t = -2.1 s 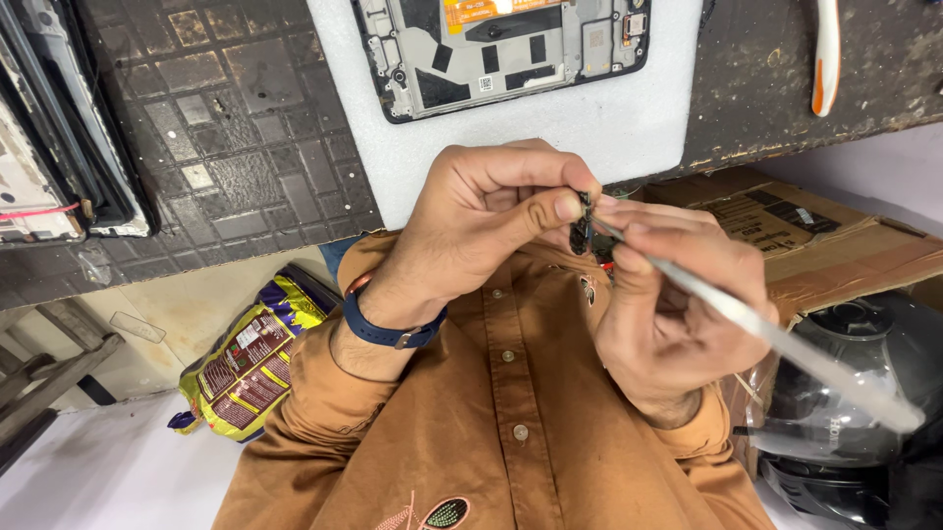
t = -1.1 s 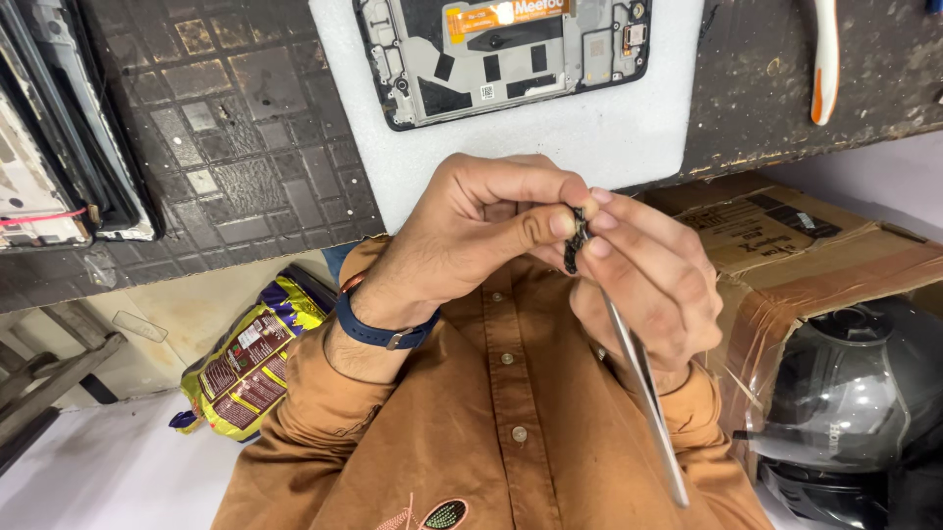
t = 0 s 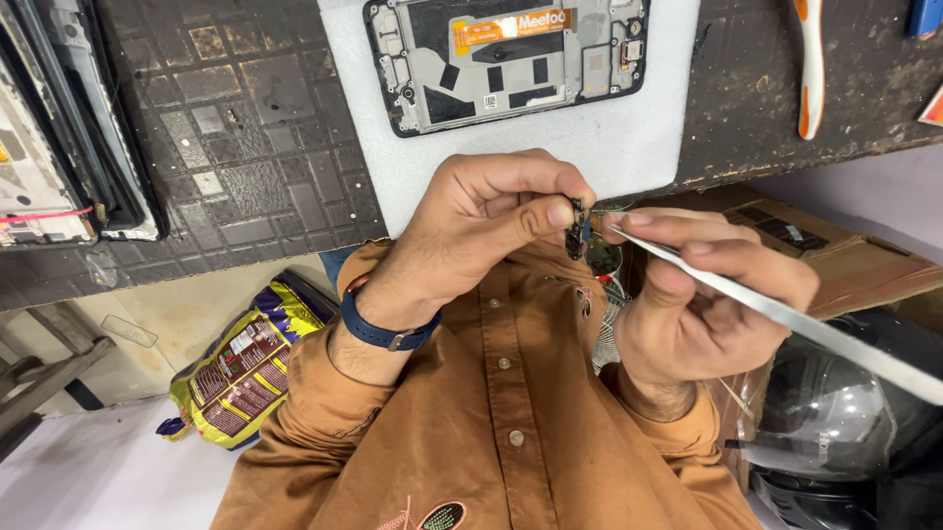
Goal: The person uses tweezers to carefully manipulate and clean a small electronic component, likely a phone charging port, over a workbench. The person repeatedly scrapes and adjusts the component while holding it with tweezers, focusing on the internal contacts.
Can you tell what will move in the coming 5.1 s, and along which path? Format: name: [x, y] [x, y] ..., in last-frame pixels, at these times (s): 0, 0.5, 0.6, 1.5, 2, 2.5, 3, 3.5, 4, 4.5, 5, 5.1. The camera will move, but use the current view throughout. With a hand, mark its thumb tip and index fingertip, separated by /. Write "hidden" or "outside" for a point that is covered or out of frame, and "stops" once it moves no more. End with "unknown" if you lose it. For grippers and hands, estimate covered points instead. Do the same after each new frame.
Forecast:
small black charging port circuit board: [578, 228] [580, 227] [580, 226] [582, 223] [593, 228] [579, 238] [503, 196] [720, 63] [653, 85] [626, 4] hidden hidden
long metal tweezers: [778, 311] [738, 321] [750, 318] [634, 324] [649, 300] [776, 236] [772, 210] [766, 202] [773, 191] [761, 204] [760, 188] [781, 166]
left hand: [563, 212]/[580, 206] [568, 209]/[587, 191] [569, 208]/[588, 189] [569, 208]/[590, 186] [575, 208]/[597, 189] [567, 219]/[578, 203] [496, 180]/[497, 164] [717, 31]/outside [659, 42]/[692, 35] outside outside/[608, 73] [625, 54]/[611, 90]
right hand: [668, 261]/[717, 237] [638, 254]/[682, 247] [645, 255]/[687, 246] [587, 254]/[631, 259] [606, 251]/[655, 249] [732, 172]/[766, 182] [713, 150]/[743, 152] [711, 140]/[736, 141] [718, 126]/[743, 128] [711, 139]/[736, 136] [677, 112]/[707, 104] [718, 111]/[727, 99]

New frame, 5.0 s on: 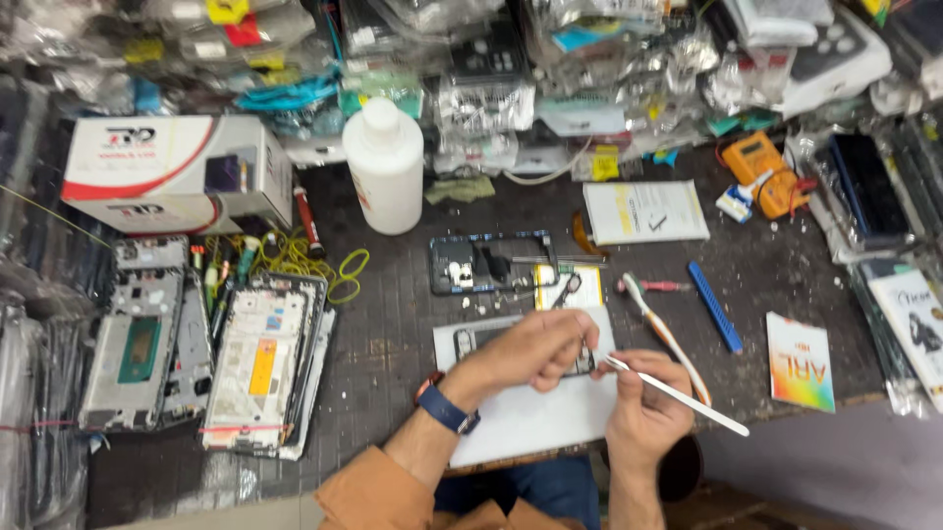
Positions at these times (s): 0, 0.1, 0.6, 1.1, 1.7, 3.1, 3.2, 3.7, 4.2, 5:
small black charging port circuit board: hidden hidden hidden [564, 346] [565, 339] [599, 339] [597, 337] [591, 343] [594, 335] [590, 348]
long metal tweezers: [676, 395] [682, 385] [671, 375] [676, 382] [677, 372] [710, 373] [707, 370] [710, 370] [708, 376] [686, 370]
left hand: [580, 322]/[589, 349] [592, 339]/[592, 355] [600, 362]/[591, 373] [608, 369]/[598, 367] [604, 357]/[594, 361] [599, 352]/[613, 331] [596, 348]/[606, 329] [589, 335]/[603, 328] [590, 326]/[605, 319] [590, 343]/[599, 329]
right hand: [624, 363]/[637, 361] [642, 363]/[646, 359] [615, 360]/[620, 355] [630, 363]/[632, 357] [639, 361]/[637, 352] [687, 361]/[669, 352] [685, 361]/[667, 351] [682, 361]/[683, 346] [664, 365]/[683, 352] [634, 361]/[650, 350]

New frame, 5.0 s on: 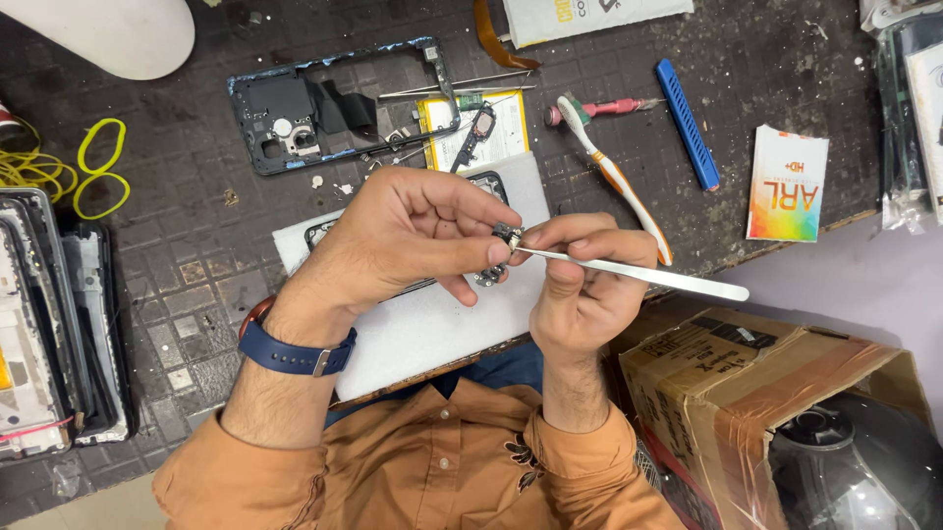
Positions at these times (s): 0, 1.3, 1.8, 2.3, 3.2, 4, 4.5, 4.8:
small black charging port circuit board: [501, 253] [514, 282] [514, 291] [510, 276] [512, 270] [506, 289] [516, 314] [505, 269]
long metal tweezers: [631, 271] [565, 373] [553, 367] [623, 356] [609, 347] [582, 388] [560, 376] [629, 348]
left hand: [499, 248]/[514, 223] [506, 276]/[515, 259] [509, 287]/[524, 267] [502, 268]/[526, 255] [505, 264]/[526, 249] [499, 283]/[513, 272] [507, 301]/[518, 289] [493, 263]/[516, 243]
right hand: [560, 268]/[585, 244] [513, 300]/[542, 303] [533, 312]/[561, 331] [556, 308]/[598, 289] [534, 297]/[567, 283] [509, 292]/[534, 286] [535, 287]/[557, 293] [556, 291]/[606, 287]

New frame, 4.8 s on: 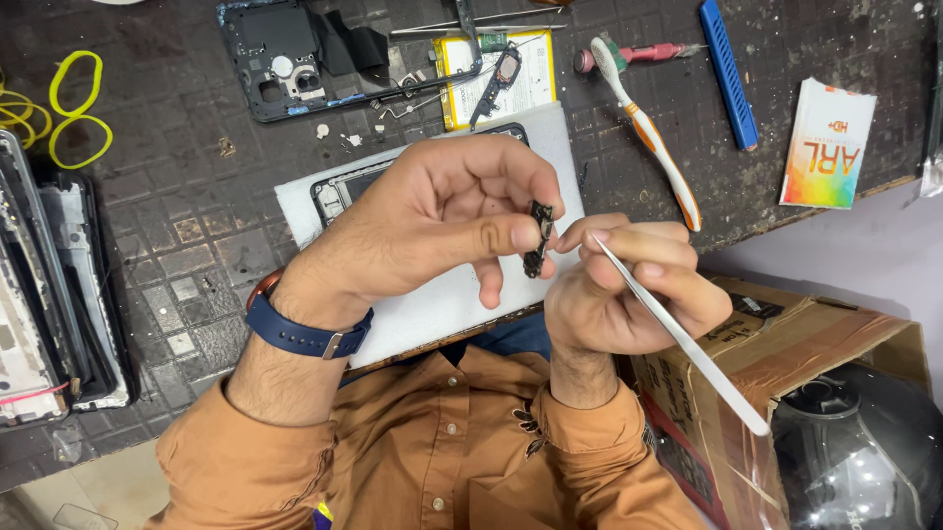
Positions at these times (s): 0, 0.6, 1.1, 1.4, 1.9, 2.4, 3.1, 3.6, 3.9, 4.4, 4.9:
small black charging port circuit board: [539, 238] [544, 231] [544, 232] [534, 242] [546, 259] [552, 266] [553, 250] [552, 247] [555, 245] [551, 242] [551, 250]
long metal tweezers: [679, 334] [672, 321] [667, 314] [637, 342] [604, 362] [591, 347] [660, 348] [648, 346] [643, 340] [644, 341] [618, 353]
left hand: [528, 231]/[553, 208] [537, 223]/[561, 209] [539, 226]/[563, 202] [529, 236]/[549, 216] [540, 254]/[559, 238] [545, 256]/[566, 244] [543, 247]/[562, 245] [543, 242]/[564, 237] [542, 241]/[571, 216] [539, 238]/[566, 211] [542, 248]/[565, 227]
right hand: [598, 266]/[654, 262] [594, 280]/[642, 263] [586, 268]/[629, 254] [554, 258]/[593, 255] [545, 274]/[585, 281] [564, 298]/[605, 300] [621, 300]/[644, 263] [581, 283]/[630, 278] [574, 281]/[617, 268] [574, 271]/[609, 257] [560, 251]/[589, 254]

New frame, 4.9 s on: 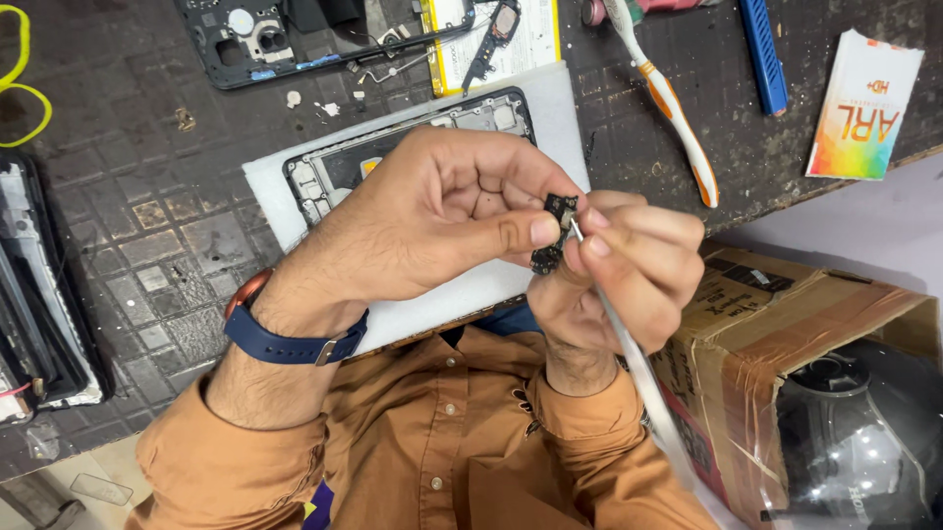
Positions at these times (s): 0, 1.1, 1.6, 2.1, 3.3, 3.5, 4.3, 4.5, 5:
small black charging port circuit board: [557, 233] [557, 216] [554, 197] [565, 196] [566, 240] [572, 242] [573, 245] [572, 239] [567, 210]
long metal tweezers: [631, 350] [677, 284] [683, 268] [711, 268] [641, 367] [629, 368] [708, 358] [730, 336] [761, 302]
left hand: [547, 231]/[573, 206] [547, 216]/[562, 204] [542, 191]/[585, 160] [554, 195]/[594, 148] [558, 239]/[586, 209] [562, 240]/[591, 215] [562, 245]/[580, 235] [561, 239]/[583, 229] [553, 204]/[578, 191]
right hand: [568, 235]/[601, 238] [618, 210]/[651, 196] [635, 226]/[661, 201] [630, 236]/[647, 204] [578, 244]/[608, 247] [587, 238]/[605, 250] [665, 287]/[669, 223] [665, 265]/[684, 217] [689, 275]/[731, 253]

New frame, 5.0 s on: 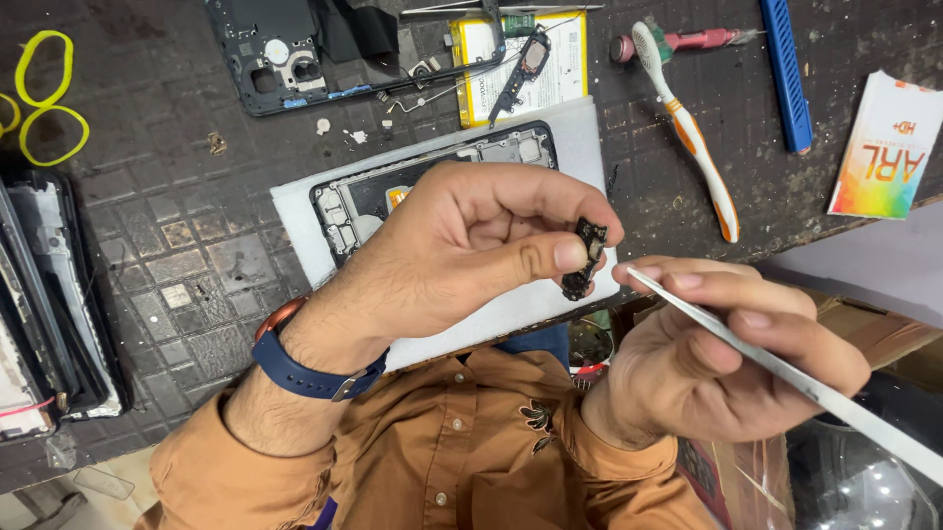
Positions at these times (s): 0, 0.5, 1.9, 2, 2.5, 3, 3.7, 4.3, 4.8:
small black charging port circuit board: [586, 258] [591, 263] [581, 283] [586, 289] [597, 293] [596, 284] [584, 281] [596, 307] [582, 308]
long metal tweezers: [787, 371] [778, 369] [640, 438] [631, 429] [749, 418] [768, 429] [806, 385] [653, 447] [652, 398]
left hand: [572, 252]/[598, 238] [582, 258]/[607, 234] [571, 278]/[569, 251] [576, 286]/[577, 262] [583, 286]/[594, 263] [581, 277]/[592, 258] [583, 279]/[602, 258] [585, 299]/[600, 278] [575, 297]/[581, 279]
right hand: [711, 338]/[756, 313] [706, 324]/[748, 303] [577, 319]/[630, 341] [581, 332]/[630, 367] [676, 355]/[744, 345] [656, 348]/[730, 333] [622, 285]/[677, 288] [592, 321]/[643, 351] [609, 312]/[673, 348]

